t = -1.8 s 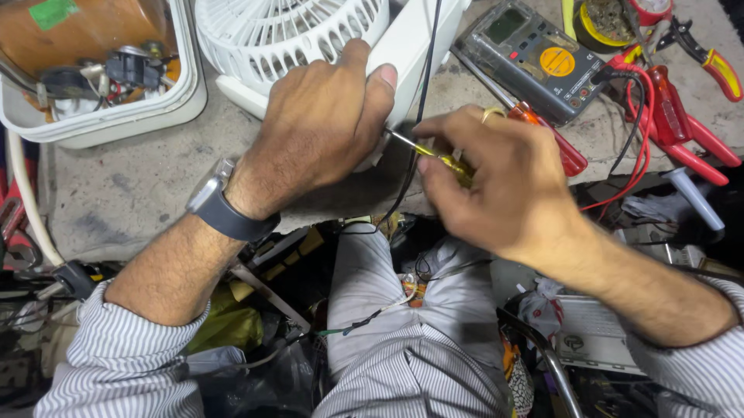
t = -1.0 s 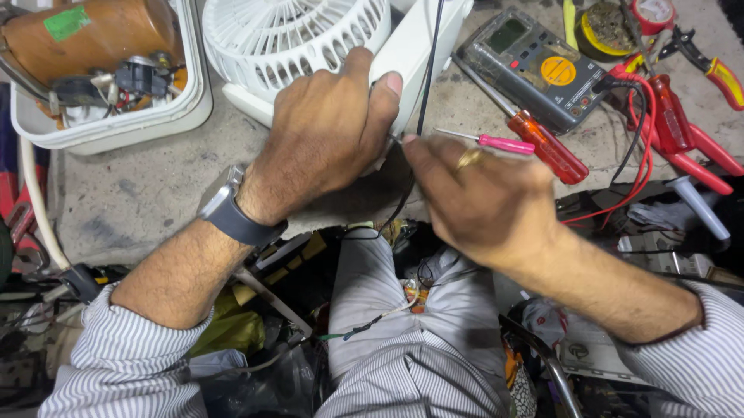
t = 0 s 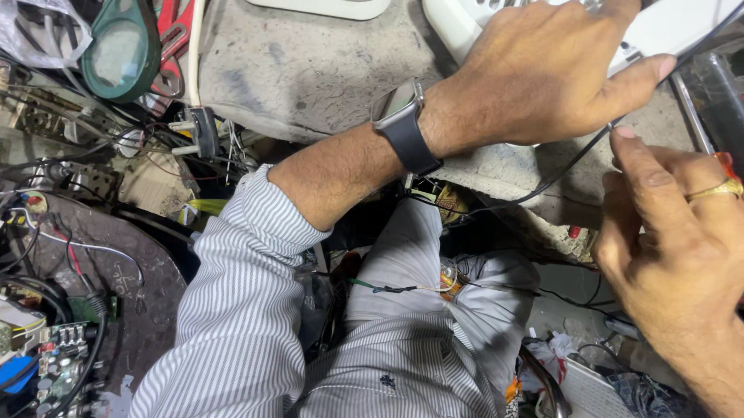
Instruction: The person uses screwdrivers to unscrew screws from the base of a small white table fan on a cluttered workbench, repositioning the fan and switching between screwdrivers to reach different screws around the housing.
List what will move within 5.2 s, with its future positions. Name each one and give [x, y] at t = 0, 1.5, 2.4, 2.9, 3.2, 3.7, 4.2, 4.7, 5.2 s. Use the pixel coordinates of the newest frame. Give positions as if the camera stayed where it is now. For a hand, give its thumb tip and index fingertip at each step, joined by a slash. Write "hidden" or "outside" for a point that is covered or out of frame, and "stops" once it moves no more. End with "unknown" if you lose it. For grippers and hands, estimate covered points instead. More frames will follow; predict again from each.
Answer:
small white table fan: [639, 26] [608, 35] [610, 1] outside outside outside outside [582, 10] [543, 110]
small yellow screwdriver: [611, 128] outside stops
small pink screwdriver: hidden [662, 168] [605, 175] [616, 160] [602, 139] [616, 166] [606, 137] [606, 169] [647, 165]
left hand: [653, 74]/outside [622, 70]/[622, 38] [624, 53]/[589, 46] [615, 50]/[581, 45] [608, 47]/[571, 55] [608, 56]/[585, 23] [613, 76]/[601, 56] [602, 64]/[589, 51] [515, 82]/[523, 78]
right hand: [626, 198]/[620, 144] [651, 175]/[682, 174] [589, 177]/[616, 169] [603, 176]/[632, 154] [585, 181]/[612, 151] [617, 139]/[599, 129] [596, 162]/[606, 133] [614, 139]/[600, 134] [624, 160]/[630, 136]

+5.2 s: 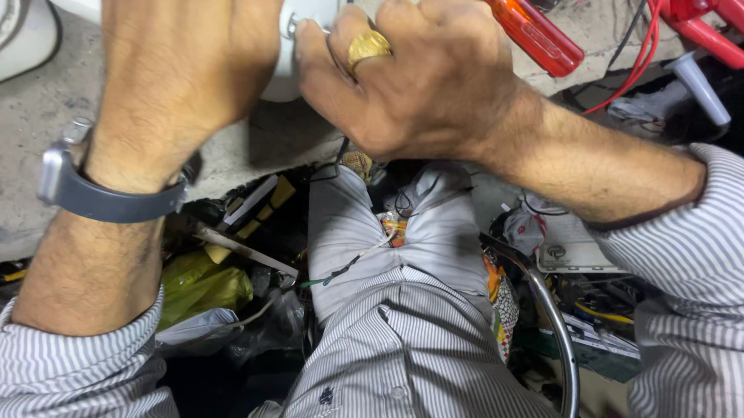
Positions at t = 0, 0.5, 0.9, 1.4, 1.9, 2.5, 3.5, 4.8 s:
small white table fan: [282, 41] [259, 26] outside outside outside outside outside outside
small pink screwdriver: [399, 44] [432, 12] [435, 31] stops
long dark red screwdriver: outside outside outside outside outside outside outside [500, 91]
left hand: [227, 30]/[228, 21] [282, 37]/outside [266, 28]/outside outside outside outside outside outside
right hand: [357, 59]/[336, 32] [470, 51]/[457, 33] [451, 39]/[464, 21] outside outside/[609, 20] outside [577, 24]/[594, 24] [508, 114]/[540, 66]

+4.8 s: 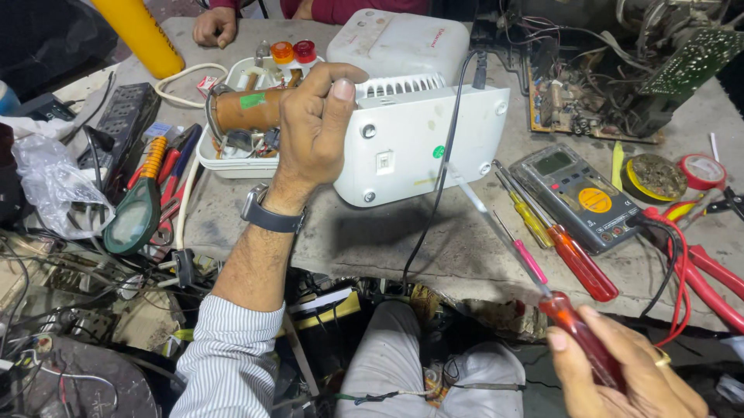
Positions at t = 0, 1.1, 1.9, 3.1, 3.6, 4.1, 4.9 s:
small white table fan: [413, 122] [415, 140] [441, 157] [415, 149] [410, 143] [408, 143] [405, 136]
long dark red screwdriver: [558, 309] [508, 310] [519, 335] [502, 346] [520, 331] [542, 333] [574, 379]
left hand: [346, 84]/[360, 80] [371, 148]/[377, 132] [451, 172]/[433, 177] [428, 183]/[424, 171] [443, 179]/[428, 181] [452, 178]/[435, 165] [435, 194]/[425, 182]
right hand: [562, 328]/[591, 304] [525, 342]/[533, 316] [544, 352]/[516, 322] [507, 370]/[496, 325] [526, 352]/[517, 300] [590, 360]/[534, 332] [584, 370]/[545, 381]

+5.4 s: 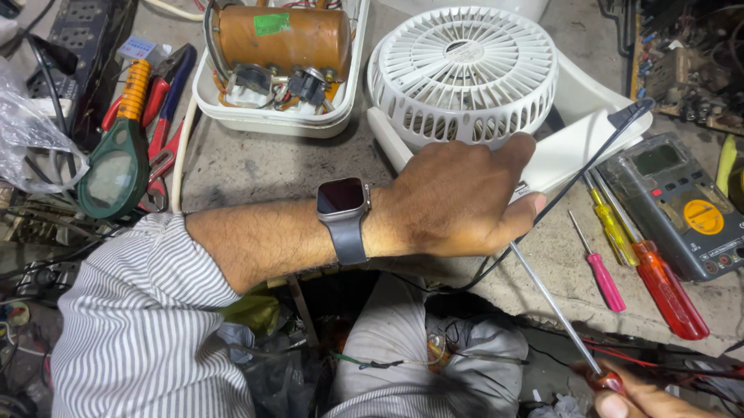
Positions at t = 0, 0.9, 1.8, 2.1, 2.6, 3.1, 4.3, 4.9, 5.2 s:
small white table fan: [494, 114] [496, 115] [498, 112] [498, 113] [498, 113] [498, 131] [497, 125] [489, 122] [489, 122]
long dark red screwdriver: [606, 381] [638, 364] [640, 353] [633, 360] [638, 358] [635, 364] [624, 367] [637, 363] [641, 370]
left hand: [535, 205]/[506, 168] [549, 191]/[518, 160] [557, 188]/[582, 117] [551, 190]/[580, 126] [548, 189]/[577, 126] [554, 198]/[587, 136] [497, 226]/[582, 126] [503, 230]/[581, 122] [500, 223]/[577, 121]
right hand: [652, 367]/[600, 346] [628, 378]/[645, 343] [629, 363]/[642, 317] [614, 365]/[628, 319] [608, 361]/[615, 319] [631, 388]/[623, 340] [615, 387]/[593, 361] [626, 386]/[613, 354] [626, 379]/[617, 355]

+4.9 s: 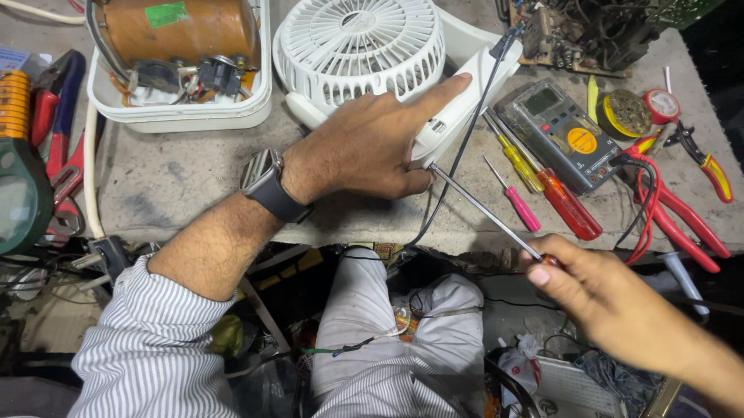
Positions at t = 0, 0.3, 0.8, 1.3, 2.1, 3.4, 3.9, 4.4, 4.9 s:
small white table fan: [393, 79] [393, 80] [395, 79] [394, 79] [390, 70] [405, 79] [416, 68] [401, 65] [410, 76]
long dark red screwdriver: [548, 262] [548, 264] [507, 218] [516, 234] [517, 218] [493, 345] [483, 347] [477, 350] [496, 330]
left hand: [425, 174]/[463, 67] [422, 170]/[461, 67] [426, 177]/[462, 71] [422, 174]/[461, 68] [420, 171]/[456, 65] [418, 171]/[430, 75] [388, 137]/[409, 27] [368, 139]/[387, 28] [376, 152]/[396, 37]
right hand: [542, 281]/[531, 263] [539, 272]/[532, 260] [535, 247]/[544, 242] [489, 234]/[494, 248] [523, 239]/[540, 238] [469, 345]/[473, 315] [453, 345]/[456, 318] [448, 347]/[450, 318] [471, 330]/[478, 299]

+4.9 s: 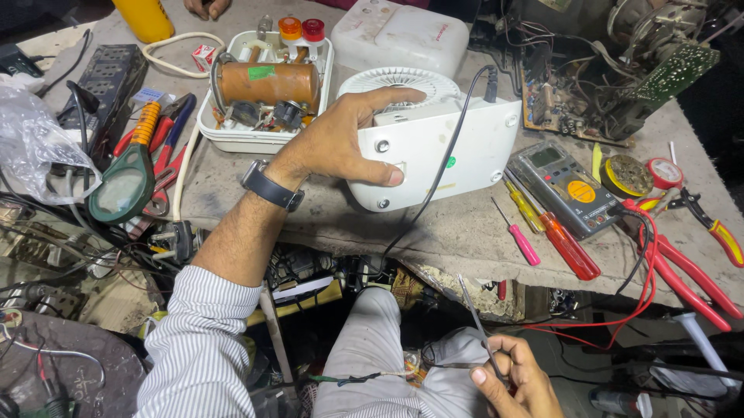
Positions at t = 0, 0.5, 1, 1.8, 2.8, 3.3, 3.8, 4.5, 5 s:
small white table fan: [425, 125] [427, 152] [426, 151] [425, 130] [432, 135] [430, 138] [427, 144] stops
small yellow screwdriver: [521, 203] [521, 203] [521, 203] [531, 190] [423, 190] [441, 202] [451, 221] [461, 231] [452, 223]
long dark red screwdriver: [502, 377] [566, 342] [541, 170] [507, 202] stops
left hand: [394, 179]/[418, 99] [396, 210]/[420, 134] [393, 206]/[412, 134] [389, 180]/[409, 97] [397, 183]/[420, 98] [413, 195]/[435, 114] [427, 203]/[443, 131] [428, 208]/[436, 135] [432, 207]/[436, 135]
right hand: [477, 374]/[487, 345] [554, 334]/[570, 305] [538, 188]/[544, 176] [529, 205]/[559, 214] [431, 211]/[439, 187] [448, 223]/[450, 196] [451, 242]/[453, 209] [476, 266]/[441, 218] [457, 234]/[443, 211]

